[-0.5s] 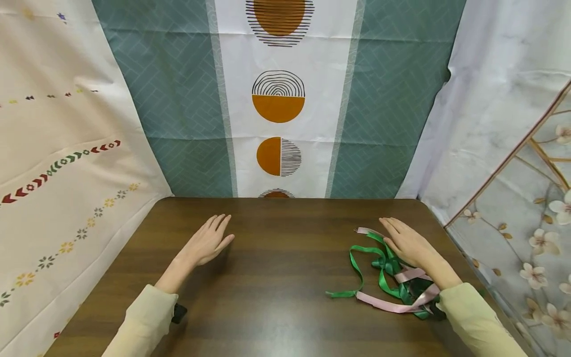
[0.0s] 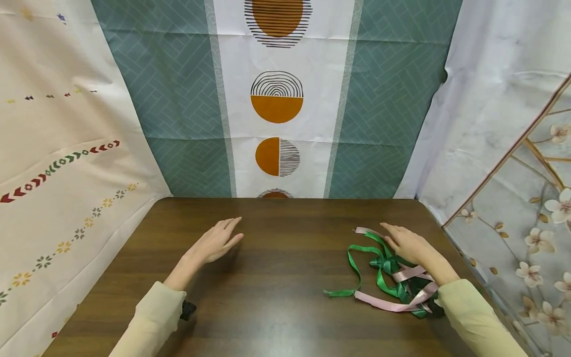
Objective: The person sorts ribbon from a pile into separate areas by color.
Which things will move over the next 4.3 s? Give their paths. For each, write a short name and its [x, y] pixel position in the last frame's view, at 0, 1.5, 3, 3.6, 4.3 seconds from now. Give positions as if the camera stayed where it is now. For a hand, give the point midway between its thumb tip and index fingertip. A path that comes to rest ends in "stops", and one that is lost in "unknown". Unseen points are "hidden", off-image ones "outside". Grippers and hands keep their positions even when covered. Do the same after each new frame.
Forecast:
bright green satin ribbon: [353, 262] [362, 247] [355, 254] [340, 219] [320, 214]
left hand: [238, 226] [269, 245] [317, 225] [283, 213] [236, 206]
right hand: [381, 231] [382, 244] [330, 228] [339, 219] [344, 215]

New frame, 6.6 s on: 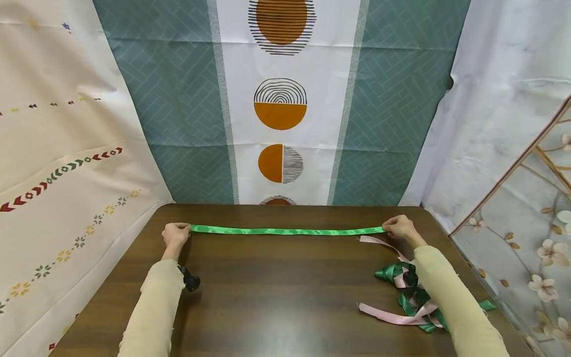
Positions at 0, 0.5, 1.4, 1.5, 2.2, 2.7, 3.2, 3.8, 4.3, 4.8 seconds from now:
left hand: [184, 226] [184, 215] [200, 222] [201, 222] [210, 224] [217, 229] [220, 233] [226, 235] [228, 235] [232, 238]
right hand: [382, 228] [389, 218] [378, 216] [377, 215] [377, 213] [372, 218] [370, 219] [368, 225] [368, 230] [370, 233]

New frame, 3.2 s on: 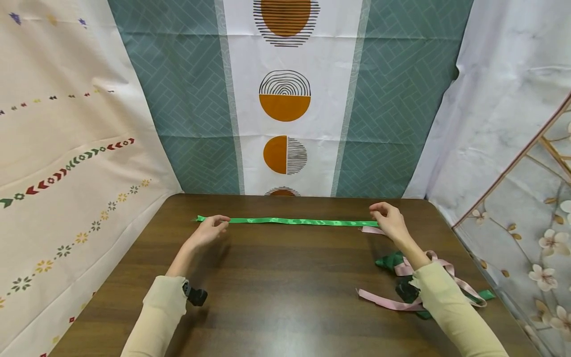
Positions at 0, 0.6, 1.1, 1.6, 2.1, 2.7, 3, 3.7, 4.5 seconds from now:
dark green satin ribbon: [391, 261] [391, 261] [391, 261] [391, 261] [391, 261] [391, 261] [391, 261] [390, 262] [370, 244]
left hand: [226, 221] [231, 223] [233, 223] [237, 226] [241, 229] [250, 235] [260, 236] [293, 242] [363, 228]
right hand: [371, 210] [369, 216] [369, 220] [371, 223] [373, 227] [376, 241] [383, 248] [400, 255] [373, 231]

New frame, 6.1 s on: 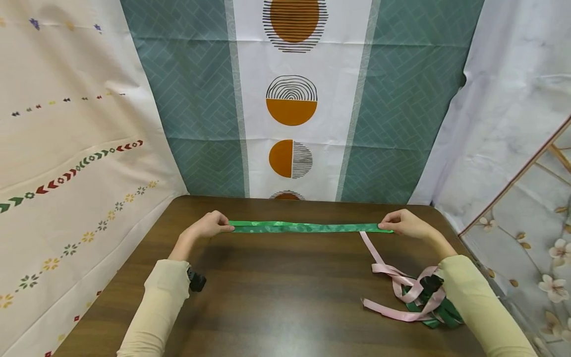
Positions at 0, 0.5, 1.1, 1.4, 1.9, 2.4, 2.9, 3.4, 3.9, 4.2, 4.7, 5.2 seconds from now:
dark green satin ribbon: [307, 229] [294, 232] [305, 235] stops
left hand: [226, 232] [211, 233] [224, 233] [223, 232] [222, 231] [218, 226] [223, 220] [226, 218] [234, 217] [236, 216] [239, 216] [243, 217]
right hand: [378, 228] [359, 234] [383, 240] [383, 239] [387, 233] [386, 229] [382, 225] [381, 225] [379, 221] [379, 218] stops

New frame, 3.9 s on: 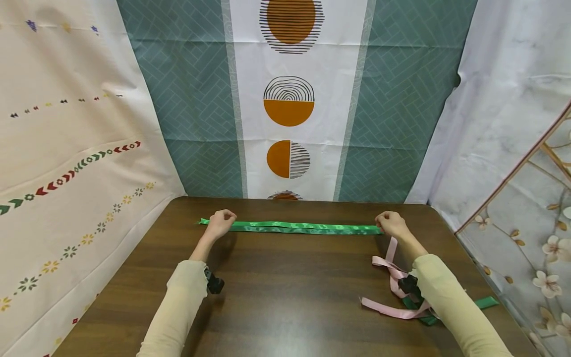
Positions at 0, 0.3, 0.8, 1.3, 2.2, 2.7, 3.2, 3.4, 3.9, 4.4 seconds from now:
left hand: [232, 218] [234, 216] [238, 216] [241, 217] [256, 224] [262, 227] [269, 232] [271, 235] [282, 241] [287, 247]
right hand: [376, 220] [376, 217] [379, 214] [378, 214] [369, 219] [369, 221] [367, 227] [368, 231] [372, 236] [374, 246]

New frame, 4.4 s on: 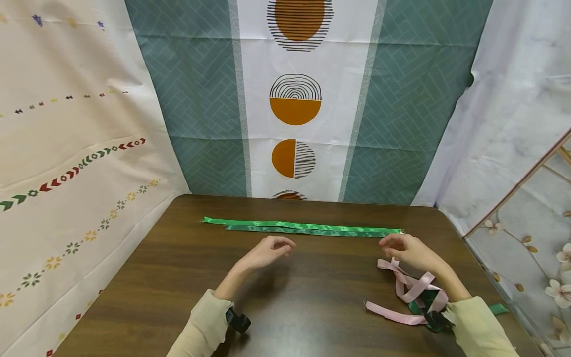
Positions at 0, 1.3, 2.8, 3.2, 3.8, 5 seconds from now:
dark green satin ribbon: [498, 309] [498, 309] hidden hidden [431, 293] [352, 212]
left hand: [291, 248] [339, 268] [365, 276] [379, 283] [415, 266] [287, 218]
right hand: [380, 249] [412, 272] unknown

